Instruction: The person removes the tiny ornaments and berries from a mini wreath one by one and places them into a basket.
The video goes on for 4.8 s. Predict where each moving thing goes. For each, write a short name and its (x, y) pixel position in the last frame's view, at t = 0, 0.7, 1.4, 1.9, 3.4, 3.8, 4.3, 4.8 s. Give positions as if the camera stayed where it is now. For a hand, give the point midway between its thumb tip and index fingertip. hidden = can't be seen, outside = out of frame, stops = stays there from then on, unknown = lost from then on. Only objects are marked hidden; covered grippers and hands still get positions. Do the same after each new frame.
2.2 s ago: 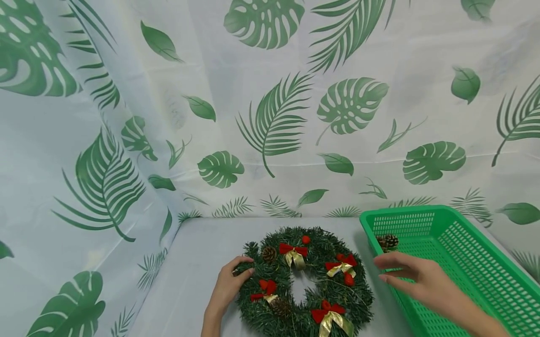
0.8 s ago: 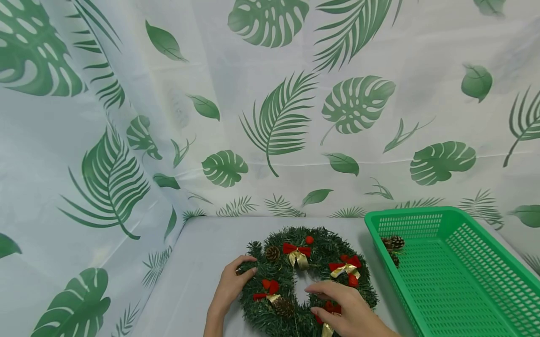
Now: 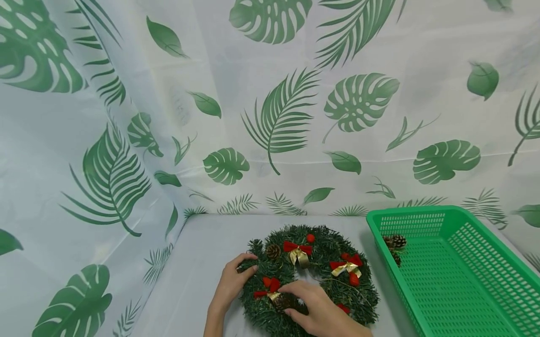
small brown pine cone: (286, 302) (287, 303) (296, 294) (315, 288) (391, 247) (403, 238) (406, 237) (406, 241)
right hand: (289, 300) (288, 303) (298, 291) (316, 285) (395, 242) (405, 235) (411, 237) (409, 243)

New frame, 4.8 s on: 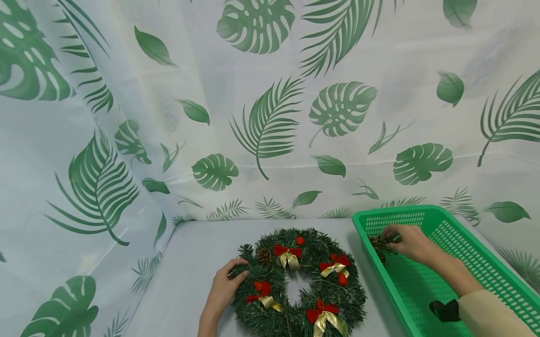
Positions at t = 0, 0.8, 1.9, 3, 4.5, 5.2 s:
small brown pine cone: (391, 240) (388, 241) (386, 243) (385, 252) stops
right hand: (393, 241) (391, 244) (390, 245) (384, 239) (341, 231) (317, 234)

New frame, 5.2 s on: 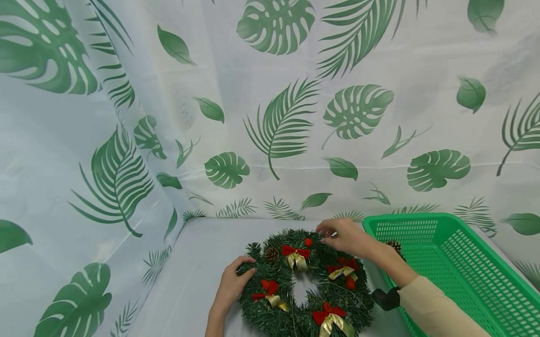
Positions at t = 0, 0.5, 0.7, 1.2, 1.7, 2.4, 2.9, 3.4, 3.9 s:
small brown pine cone: (272, 255) (272, 255) (272, 255) (272, 255) (272, 255) (271, 252) (277, 249) (290, 243) (316, 239)
right hand: (327, 236) (311, 241) (306, 242) (293, 246) (280, 250) (277, 253) (282, 250) (295, 245) (321, 240)

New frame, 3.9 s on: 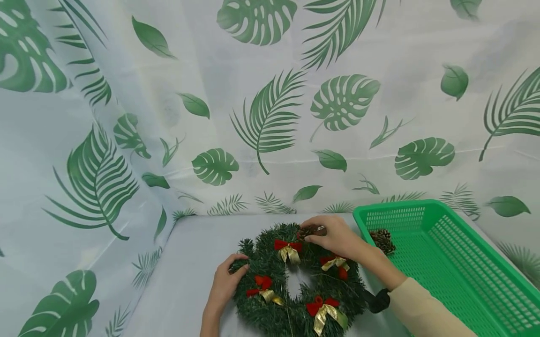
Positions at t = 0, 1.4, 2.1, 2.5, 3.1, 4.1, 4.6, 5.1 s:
small brown pine cone: (307, 232) (380, 229) (399, 245) (396, 253) (394, 255) (393, 260) stops
right hand: (313, 233) (383, 228) (401, 247) (401, 254) (397, 254) (401, 251) (398, 249) (388, 250)

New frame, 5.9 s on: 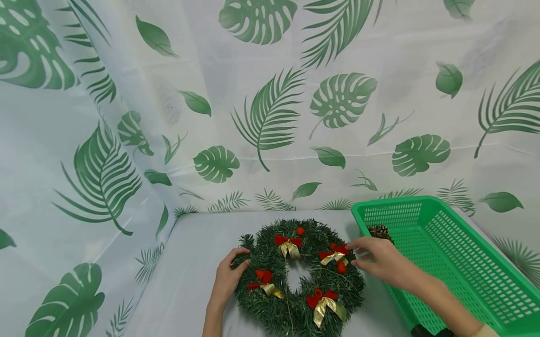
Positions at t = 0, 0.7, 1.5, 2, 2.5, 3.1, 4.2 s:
small red berry ball: (342, 268) (342, 268) (341, 266) (343, 265) (346, 262) (357, 253) (388, 250)
right hand: (357, 257) (347, 265) (345, 268) (345, 268) (350, 266) (363, 257) (395, 251)

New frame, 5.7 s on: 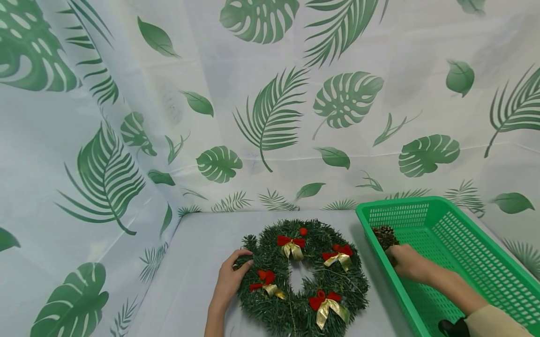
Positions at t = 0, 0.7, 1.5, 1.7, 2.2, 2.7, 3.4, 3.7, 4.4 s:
right hand: (398, 264) (397, 261) (394, 250) (392, 246) (377, 240) (361, 240) (346, 241) (342, 243) (339, 246)

